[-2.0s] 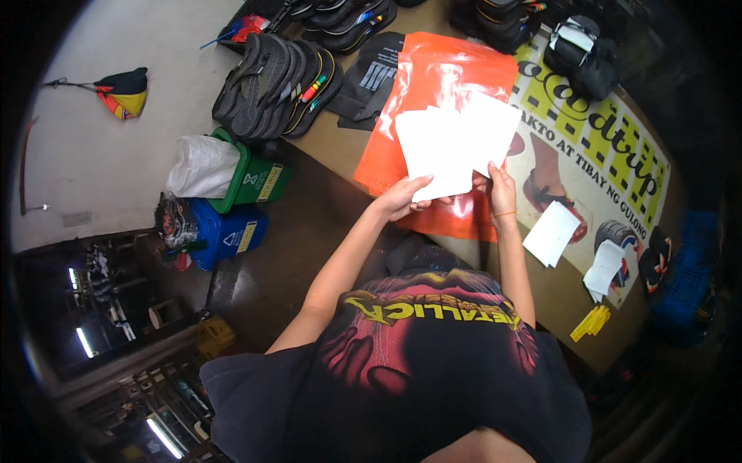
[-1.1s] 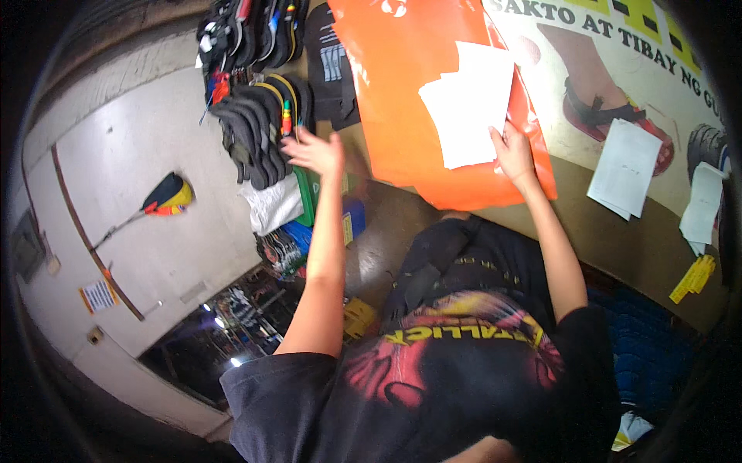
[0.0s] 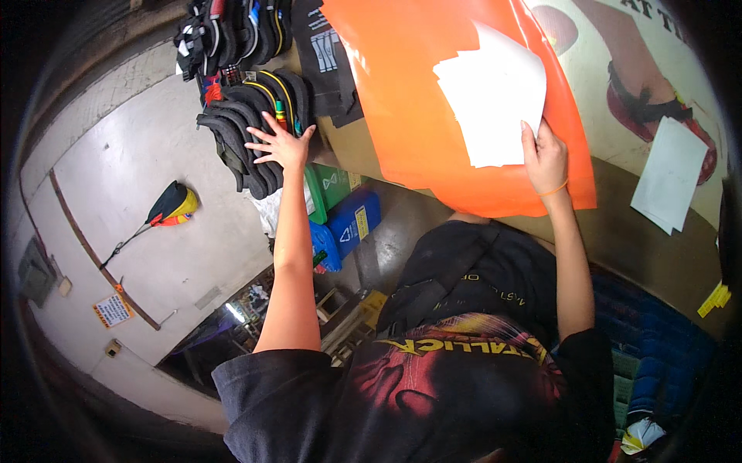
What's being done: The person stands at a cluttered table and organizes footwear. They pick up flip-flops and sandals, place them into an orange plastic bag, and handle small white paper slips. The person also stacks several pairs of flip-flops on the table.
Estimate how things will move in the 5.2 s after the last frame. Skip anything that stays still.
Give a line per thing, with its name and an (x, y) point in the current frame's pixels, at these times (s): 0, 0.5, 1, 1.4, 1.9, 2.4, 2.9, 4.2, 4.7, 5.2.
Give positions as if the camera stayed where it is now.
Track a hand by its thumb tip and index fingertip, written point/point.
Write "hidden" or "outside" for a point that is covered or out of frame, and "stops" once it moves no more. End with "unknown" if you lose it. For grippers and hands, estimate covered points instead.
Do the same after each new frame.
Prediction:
bundle of white paper slips: (493, 98) (473, 110) (447, 111) (449, 112) (428, 103) (414, 95) (403, 92) (589, 117) (611, 104) (493, 44)
left hand: (314, 130)/(265, 113) (417, 164)/(454, 165) (432, 173)/(456, 179) (431, 171)/(459, 173) (438, 153)/(442, 155) (436, 154)/(444, 154) (424, 140)/(448, 142) (559, 171)/(558, 165) (612, 140)/(604, 157) (510, 64)/(518, 79)
right hand: (525, 127)/(527, 122) (516, 141)/(509, 131) (495, 154)/(487, 144) (540, 138)/(529, 134) (541, 163)/(532, 158) (539, 163)/(539, 149) (541, 165)/(542, 142) (620, 176)/(609, 151) unknown

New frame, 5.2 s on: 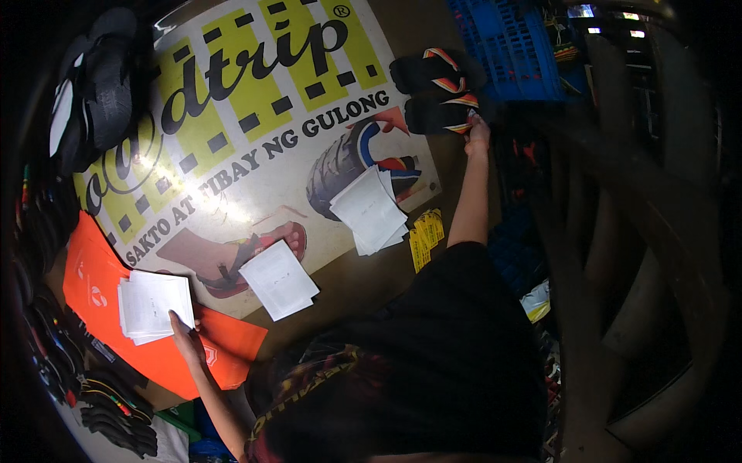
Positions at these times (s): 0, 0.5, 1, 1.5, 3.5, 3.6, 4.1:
bundle of white paper slips: (156, 306) (179, 287) (179, 347) (185, 379) (186, 396) (172, 396) (175, 394)
single white paper slip: hidden hidden hidden hidden hidden (243, 449) (245, 422)
black flip-flops with orange striped straps: (438, 93) (427, 71) (201, 167) (210, 160) stops
left hand: (169, 312)/(181, 308) (199, 308)/(215, 299) (219, 367)/(206, 349) (210, 392)/(204, 379) (206, 411)/(201, 396) (201, 410)/(197, 394) (207, 406)/(196, 393)
right hand: (476, 115)/(473, 114) (450, 67)/(446, 75) (186, 276)/(188, 241) (236, 372)/(224, 361) (242, 399)/(225, 381) (243, 398)/(226, 381) (252, 367)/(236, 348)

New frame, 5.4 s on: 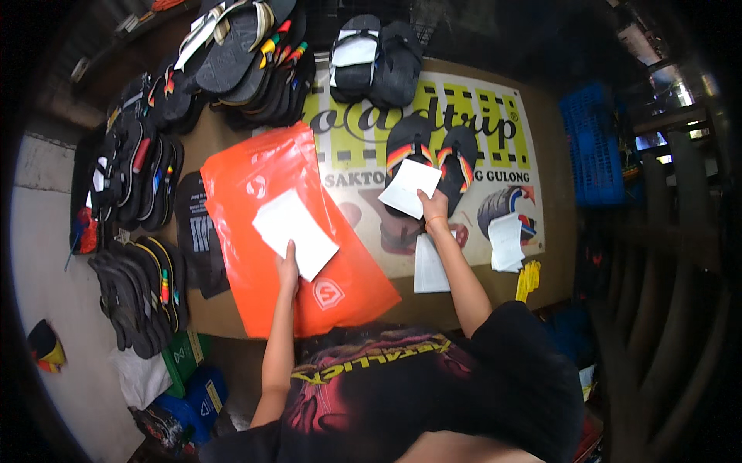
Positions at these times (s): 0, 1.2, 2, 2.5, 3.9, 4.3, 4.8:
bundle of white paper slips: (296, 234) (294, 237) (297, 241) (333, 248) (397, 327) (393, 295) (361, 261)
small stack of white paper slips: (430, 266) (430, 266) (430, 266) (430, 266) (430, 266) (430, 266) (436, 227)
single white paper slip: (410, 188) (415, 161) (379, 32) (359, 42) stops
black flip-flops with orange striped straps: (432, 160) (432, 160) (385, 37) (380, 65) stops
left hand: (291, 242)/(295, 240) (291, 244)/(296, 243) (292, 249)/(297, 248) (325, 256)/(333, 250) (385, 329)/(414, 303) (379, 308)/(380, 302) (355, 272)/(354, 270)
right hand: (418, 192)/(421, 189) (435, 156)/(454, 157) (396, 28)/(416, 21) (357, 175)/(356, 157) (417, 333)/(407, 328) (423, 308)/(418, 301) (445, 246)/(448, 240)

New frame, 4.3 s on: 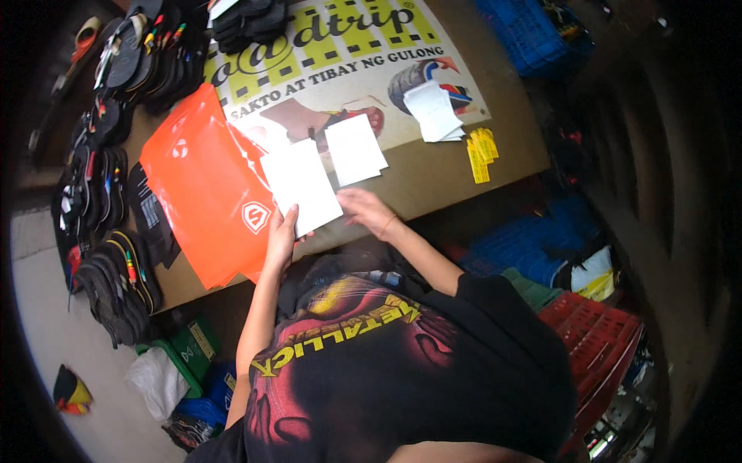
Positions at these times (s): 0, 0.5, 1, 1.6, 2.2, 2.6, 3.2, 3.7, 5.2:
bundle of white paper slips: (301, 188) (273, 172) (262, 108) (310, 94) (321, 98) stops
small stack of white paper slips: (355, 149) (355, 122) (373, 85) (361, 61) hidden hidden hidden hidden hidden
curled stack of white paper slips: (434, 111) (434, 111) (434, 111) (434, 111) (434, 111) (436, 119) (346, 161) (369, 121) (357, 106)
black flip-flops with olive straps: (104, 299) (104, 299) (104, 299) (104, 299) (104, 299) (104, 299) (104, 299) (104, 299) (118, 282)
left hand: (292, 206)/(297, 202) (270, 184)/(273, 185) (265, 117)/(266, 123) (306, 111)/(316, 117) (318, 114)/(318, 122) (313, 133)/(300, 128) (340, 157)/(335, 157) (296, 160)/(293, 158) (108, 310)/(108, 307)
right hand: (346, 197)/(344, 194) (366, 137)/(371, 133) (380, 108)/(384, 104) (364, 87)/(357, 93) (383, 116)/(392, 118) (447, 130)/(452, 131) (369, 167)/(365, 156) (388, 123)/(389, 117) (119, 302)/(114, 296)

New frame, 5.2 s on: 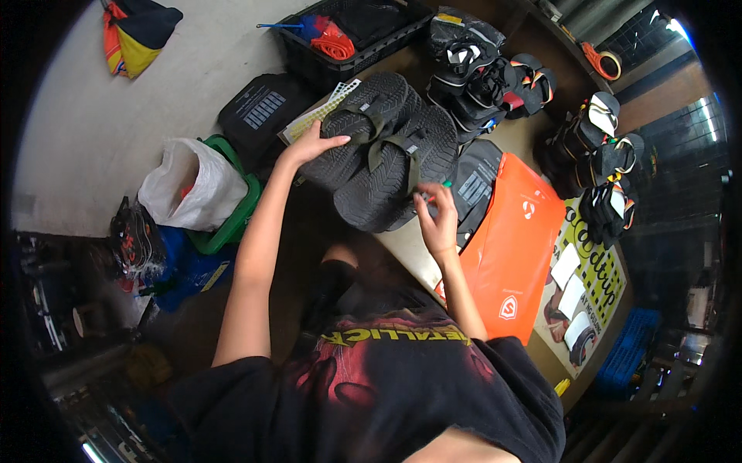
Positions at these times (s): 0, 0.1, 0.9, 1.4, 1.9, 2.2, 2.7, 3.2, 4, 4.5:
black flip-flops with olive straps: (380, 148) (383, 149) (380, 147) (332, 103) (356, 123) (352, 130) (369, 148) (372, 156) (278, 108) (307, 100)
stack of black flip-flops: (427, 174) (427, 174) (427, 174) (427, 174) (427, 174) (427, 174) (384, 127) (390, 130) (387, 141) (396, 179)
left hand: (345, 139)/(323, 122) (351, 142)/(325, 119) (389, 139)/(389, 127) (323, 84)/(321, 90) (326, 98)/(334, 105) (333, 106)/(347, 107) (352, 117)/(362, 117) (366, 134)/(368, 124) (240, 123)/(243, 106) (271, 92)/(283, 88)
right hand: (419, 198)/(424, 187) (415, 175)/(423, 161) (425, 163)/(429, 161) (399, 160)/(414, 142) (383, 150)/(386, 123) (398, 97)/(398, 87) (392, 79)/(389, 86) (400, 103)/(400, 106) (386, 84)/(390, 81) (391, 104)/(385, 97)

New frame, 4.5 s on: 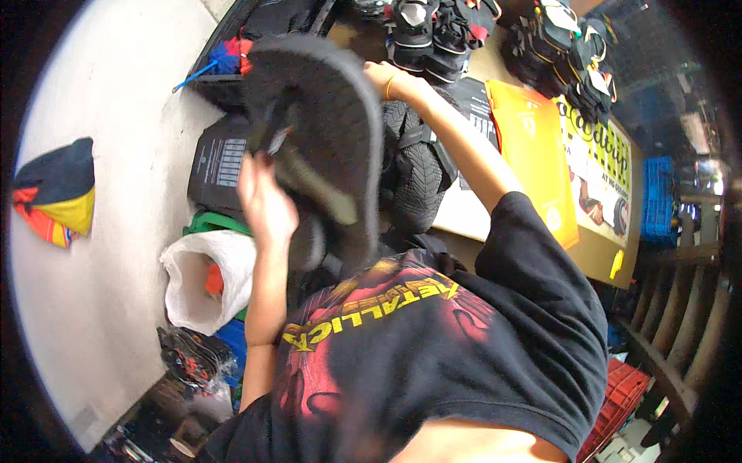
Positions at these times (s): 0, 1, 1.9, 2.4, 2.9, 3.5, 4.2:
black flip-flops with olive straps: (313, 150) (399, 144) (370, 130) (394, 138) hidden hidden hidden
stack of black flip-flops: (412, 162) hidden (443, 159) (455, 158) (431, 153) (440, 143) (430, 147)
left hand: (259, 161)/(265, 147) (355, 146)/(348, 127) (318, 115)/(334, 118) unknown
right hand: (370, 94)/(357, 89) (440, 181)/(458, 166) (355, 194)/(389, 149) (386, 180)/(437, 171) (456, 168)/(448, 179) (409, 158)/(445, 162) (437, 176)/(447, 175)

